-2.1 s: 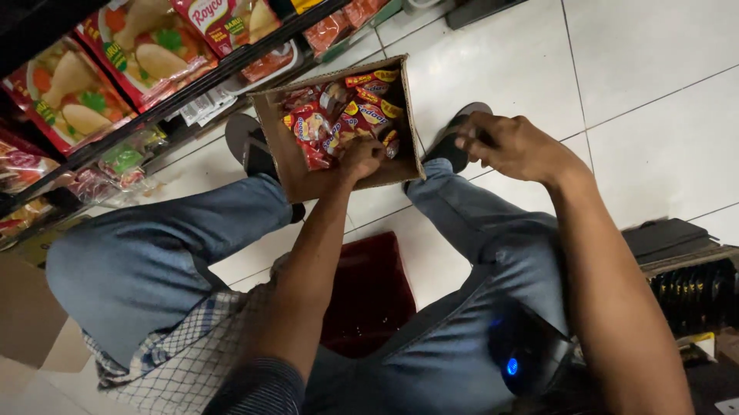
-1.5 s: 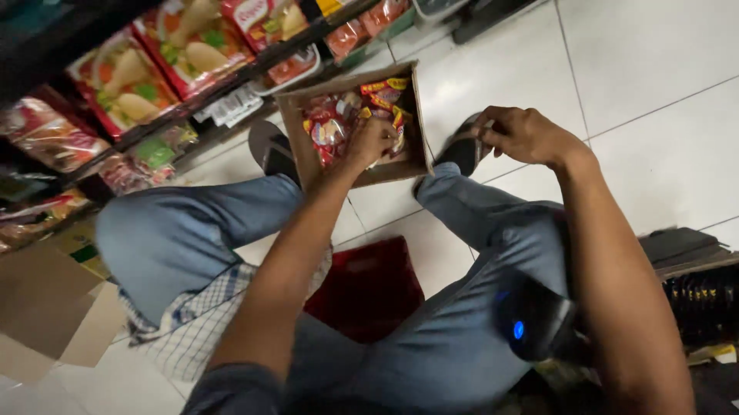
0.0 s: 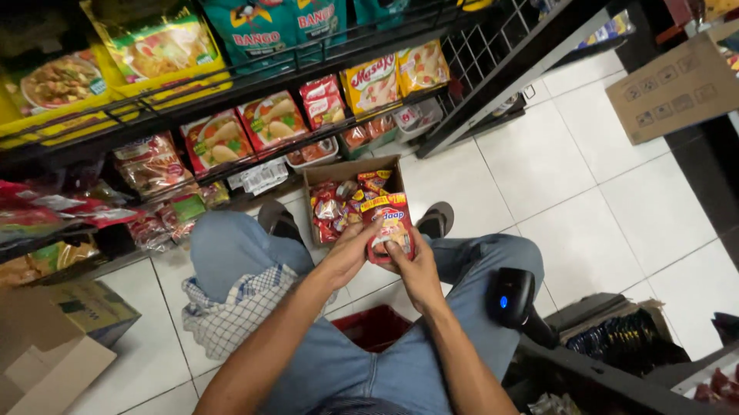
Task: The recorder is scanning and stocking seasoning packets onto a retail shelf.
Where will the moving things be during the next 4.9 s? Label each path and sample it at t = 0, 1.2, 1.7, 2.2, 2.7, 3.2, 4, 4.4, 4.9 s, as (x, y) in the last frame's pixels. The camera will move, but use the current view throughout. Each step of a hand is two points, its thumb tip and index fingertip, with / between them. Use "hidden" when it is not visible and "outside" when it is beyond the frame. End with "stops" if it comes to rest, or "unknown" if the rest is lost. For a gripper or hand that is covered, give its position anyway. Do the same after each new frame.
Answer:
black handheld barcode scanner: (516, 302) (516, 302) (516, 302) (516, 302) (486, 294) (434, 299) (427, 299) (518, 284) (486, 282)
red Sedaap seasoning pouch: (388, 227) (374, 230) (381, 234) (369, 228) (375, 221) (373, 223) (369, 220) (367, 214) (358, 203)
left hand: (376, 222)/(387, 219) (375, 217)/(379, 210) (356, 216)/(379, 221) (344, 202)/(380, 201) (384, 230)/(392, 212) (380, 234)/(386, 216) (375, 230)/(382, 212) (354, 202)/(376, 201) (312, 183)/(373, 182)
right hand: (390, 244)/(390, 231) (396, 240)/(396, 243) (392, 242)/(395, 240) (517, 333)/(550, 294) (485, 326)/(500, 295) (457, 325)/(451, 279) (445, 323)/(443, 282) (518, 313)/(534, 276) (488, 307)/(508, 276)

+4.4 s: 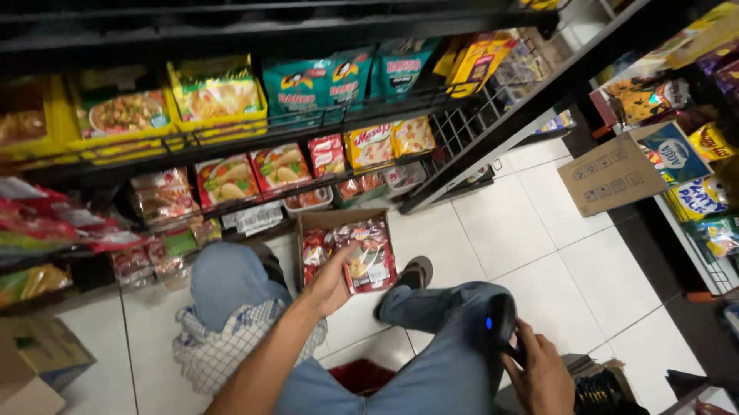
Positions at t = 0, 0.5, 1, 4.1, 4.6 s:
black handheld barcode scanner: (500, 326) (473, 331) (496, 339) stops
red Sedaap seasoning pouch: (366, 256) (365, 244) (387, 253) outside outside
left hand: (355, 244)/(374, 245) (324, 224)/(376, 226) (359, 233)/(394, 221) outside outside
right hand: (501, 354)/(514, 318) (471, 354)/(488, 323) (487, 343)/(498, 308) unknown

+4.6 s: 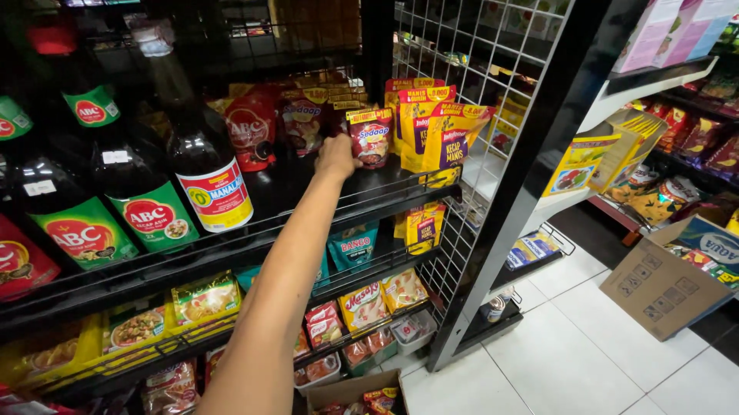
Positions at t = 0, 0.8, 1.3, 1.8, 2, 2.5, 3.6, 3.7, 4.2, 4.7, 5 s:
red Sedaap seasoning pouch: hidden hidden hidden hidden hidden outside (384, 405) (375, 403) outside (341, 410) (340, 405)
left hand: (362, 166)/(349, 145) (366, 163)/(348, 142) (372, 369)/(374, 349) outside outside outside (351, 383)/outside (328, 385)/outside (310, 397)/outside (335, 410)/(348, 404) (326, 404)/(341, 396)

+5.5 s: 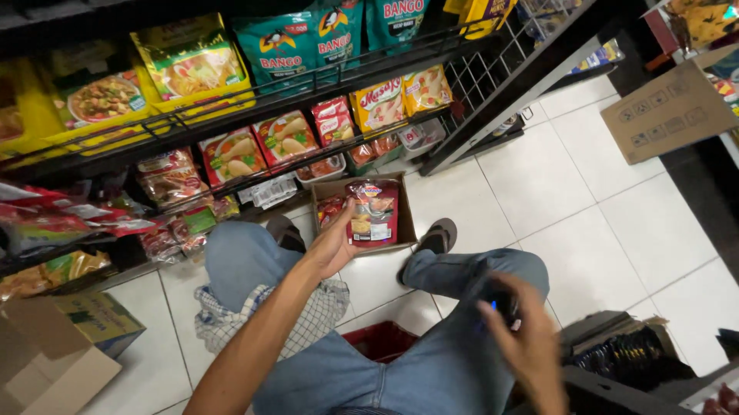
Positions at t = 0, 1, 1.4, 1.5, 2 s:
black handheld barcode scanner: (503, 308) (425, 307) (439, 305) (463, 305) (519, 299)
red Sedaap seasoning pouch: (373, 213) (385, 229) (386, 227) (388, 225) (385, 240)
left hand: (351, 201)/(374, 201) (364, 209)/(384, 208) (366, 208)/(386, 209) (370, 211)/(385, 210) (378, 223)/(389, 222)
right hand: (476, 304)/(495, 273) (442, 342)/(441, 295) (452, 341)/(454, 292) (464, 336)/(474, 287) (513, 324)/(540, 290)

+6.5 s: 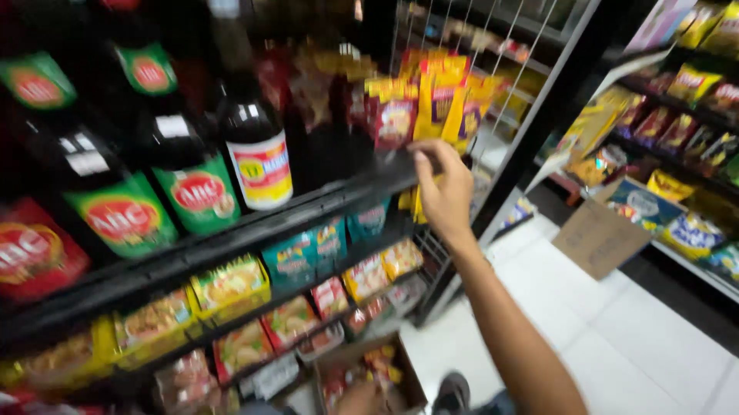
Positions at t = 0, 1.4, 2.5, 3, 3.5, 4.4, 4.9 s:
red Sedaap seasoning pouch: hidden (361, 379) (396, 359) (398, 371) (396, 358) (403, 365) (409, 371)
left hand: (382, 410)/(379, 404) (378, 391)/(371, 377) (375, 353)/(383, 352) (401, 366)/(403, 358) (375, 351)/(396, 349) (382, 355)/(398, 354) (388, 360)/(402, 361)
right hand: (417, 154)/(414, 148) outside (410, 370)/(400, 363) (404, 392)/(399, 362) (422, 367)/(419, 373) outside outside

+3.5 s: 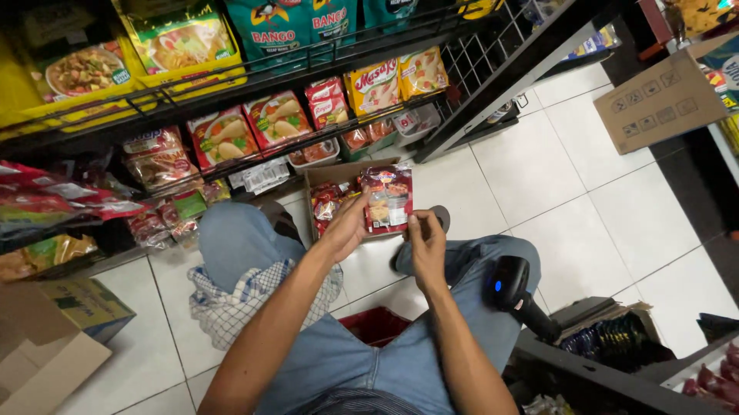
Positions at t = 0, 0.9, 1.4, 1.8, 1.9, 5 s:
black handheld barcode scanner: (516, 290) (472, 289) (434, 293) (473, 285) (484, 283) hidden
red Sedaap seasoning pouch: (387, 201) (393, 209) (397, 217) (393, 216) (391, 213) outside
left hand: (366, 188)/(389, 192) (372, 194)/(390, 198) (378, 200)/(392, 205) stops
right hand: (412, 217)/(407, 221) (476, 316)/(495, 285) (451, 324)/(450, 285) (479, 322)/(487, 283) (486, 319)/(496, 284) outside

